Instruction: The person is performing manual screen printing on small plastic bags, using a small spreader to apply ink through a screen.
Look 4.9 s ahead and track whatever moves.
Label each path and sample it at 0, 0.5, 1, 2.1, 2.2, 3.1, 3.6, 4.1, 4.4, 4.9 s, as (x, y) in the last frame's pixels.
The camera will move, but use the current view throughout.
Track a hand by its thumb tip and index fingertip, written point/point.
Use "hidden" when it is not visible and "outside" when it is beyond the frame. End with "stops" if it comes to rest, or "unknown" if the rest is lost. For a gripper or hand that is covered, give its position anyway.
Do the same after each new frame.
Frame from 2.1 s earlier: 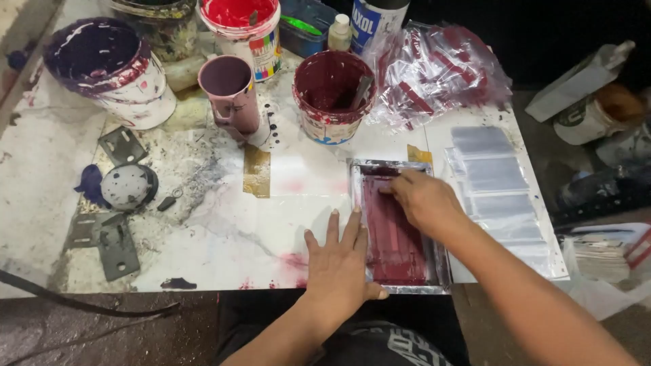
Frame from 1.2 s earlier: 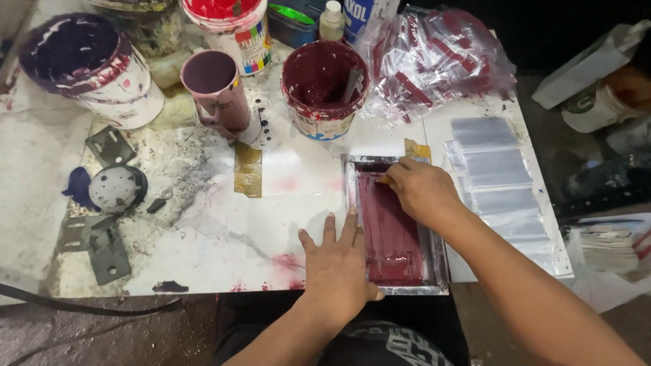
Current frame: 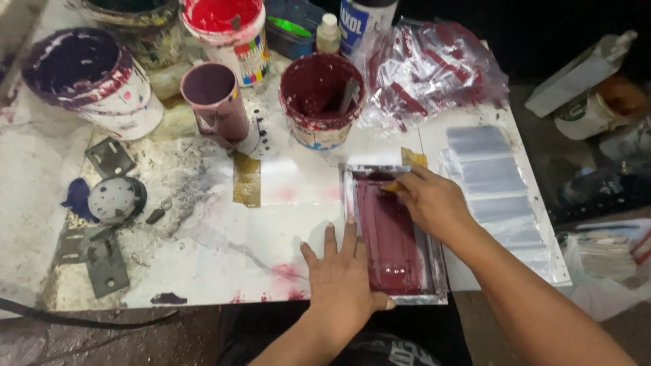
small yellow ink spreader: (392, 187) (393, 277) (379, 182) (385, 208) (389, 248) (396, 291) (404, 294) stops
left hand: (393, 306)/(359, 243) (393, 304)/(358, 242) (394, 304)/(358, 242) (392, 305)/(358, 244) (392, 302)/(358, 240) (381, 304)/(356, 237) (376, 305)/(357, 237) (366, 251)/(356, 224) (357, 227)/(344, 222) (350, 237)/(344, 246)
right hand: (402, 191)/(399, 183) (408, 289)/(398, 280) (387, 186)/(386, 182) (397, 209)/(395, 214) (405, 257)/(391, 248) (400, 301)/(396, 291) (449, 261)/(440, 256) (441, 220)/(450, 231) stops

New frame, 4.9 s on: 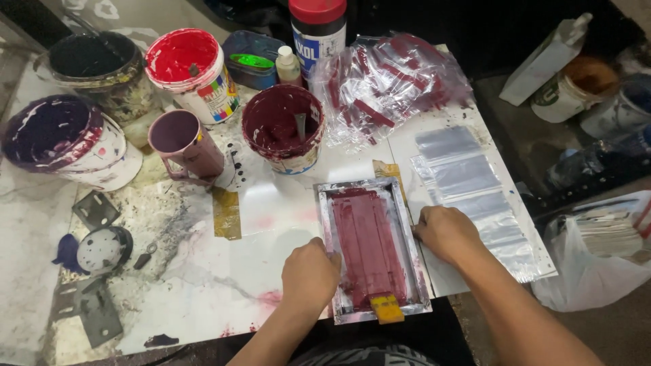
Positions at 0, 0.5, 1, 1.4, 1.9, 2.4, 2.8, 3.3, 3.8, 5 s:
metal screen printing frame with maroon ink: (369, 247) (370, 248) (373, 247) (327, 247) (303, 256) (314, 253) stops
small yellow ink spreader: (387, 308) (387, 308) (385, 313) (338, 318) (318, 322) (328, 319) stops
left hand: (329, 256)/(325, 266) (330, 258)/(326, 267) (323, 262)/(325, 268) (279, 263)/(277, 271) (263, 272)/(257, 280) (277, 266)/(269, 277) stops
right hand: (415, 227)/(425, 234) (417, 227)/(427, 235) (423, 225)/(425, 235) (414, 228)/(427, 234) (397, 275)/(395, 272) (380, 316)/(374, 301) stops

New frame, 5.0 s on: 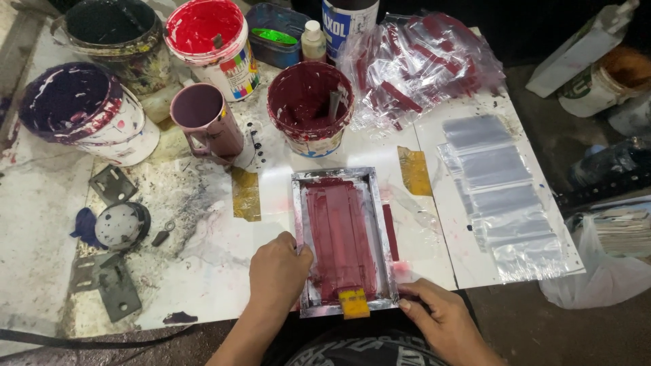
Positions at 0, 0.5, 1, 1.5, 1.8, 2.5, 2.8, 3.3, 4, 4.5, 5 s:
small yellow ink spreader: (354, 303) (354, 303) (354, 303) (354, 303) (354, 303) (354, 303) (354, 303) (344, 297) (346, 272) (319, 187) (341, 298)
left hand: (302, 248)/(294, 261) (302, 249)/(294, 261) (303, 249)/(294, 262) (307, 251)/(295, 256) (308, 250)/(298, 216) (323, 311)/(299, 219) (317, 316)/(299, 221) (317, 316)/(298, 221) (322, 322)/(298, 228) (323, 320)/(300, 226) (327, 318)/(301, 226)
right hand: (404, 302)/(395, 288) (403, 302)/(395, 288) (403, 302)/(395, 288) (398, 297)/(399, 290) (398, 298)/(393, 266) (396, 289)/(391, 264) (393, 289)/(390, 268) (345, 313)/(342, 299) (350, 274)/(346, 273) (318, 189)/(330, 189) (342, 298)/(348, 299)

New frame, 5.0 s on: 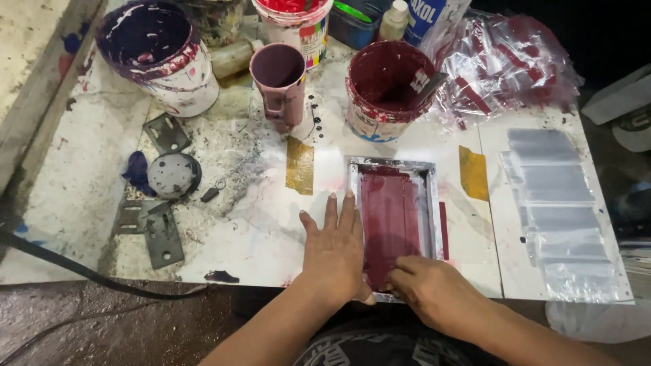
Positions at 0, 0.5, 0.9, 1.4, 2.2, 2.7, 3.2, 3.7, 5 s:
small yellow ink spreader: (390, 287) (400, 216) (399, 179) (398, 184) (396, 187) (397, 183) (385, 171) hidden (390, 171)
right hand: (392, 286)/(397, 289) (401, 217)/(400, 227) (403, 180)/(407, 178) (397, 189)/(402, 179) (397, 193)/(398, 184) (404, 189)/(402, 174) (394, 171)/(401, 172) (385, 293)/(396, 296) (394, 171)/(393, 169)

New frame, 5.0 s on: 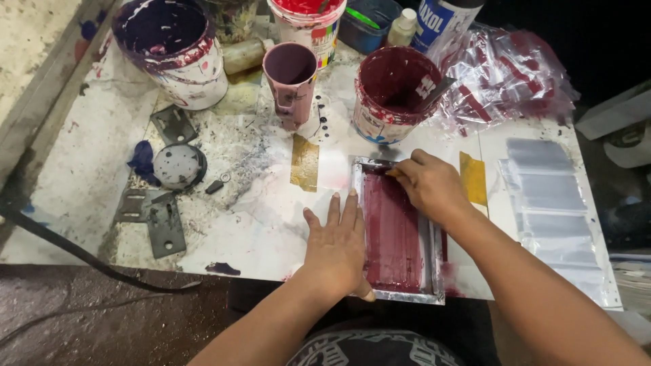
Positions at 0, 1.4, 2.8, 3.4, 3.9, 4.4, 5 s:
small yellow ink spreader: (394, 173) (392, 224) (391, 175) (395, 277) (394, 177) (401, 175) (395, 234)
right hand: (398, 173)/(396, 171) (393, 228)/(393, 222) (396, 180)/(395, 178) (400, 281)/(407, 284) (399, 186)/(399, 177) (405, 180)/(408, 173) (396, 296)/(388, 284)

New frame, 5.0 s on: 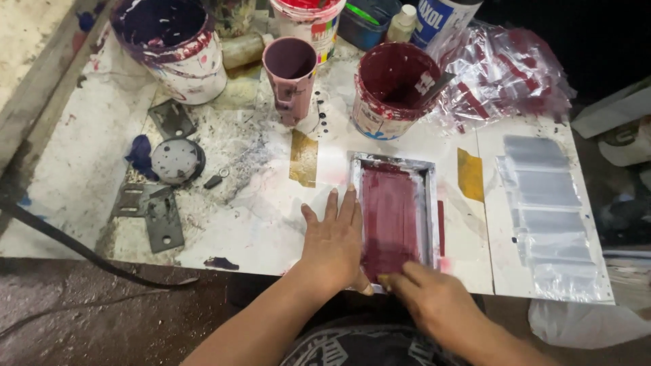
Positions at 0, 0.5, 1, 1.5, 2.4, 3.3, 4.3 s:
metal screen printing frame with maroon ink: (392, 223) (392, 223) (392, 223) (396, 226) (394, 225) (387, 218) (315, 212)
small yellow ink spreader: (393, 230) (387, 286) (394, 288) (394, 288) (394, 288) (377, 286) (317, 280)
left hand: (369, 296)/(358, 201) (367, 294)/(359, 203) (369, 228)/(355, 197) (361, 225)/(345, 230) (356, 228)/(346, 239) (336, 219)/(332, 229) (271, 226)/(270, 230)
right hand: (394, 291)/(386, 279) (393, 308)/(391, 281) (492, 256)/(493, 242) (480, 258)/(479, 244) (478, 256)/(478, 243) (478, 257)/(476, 245) (394, 290)/(391, 267)

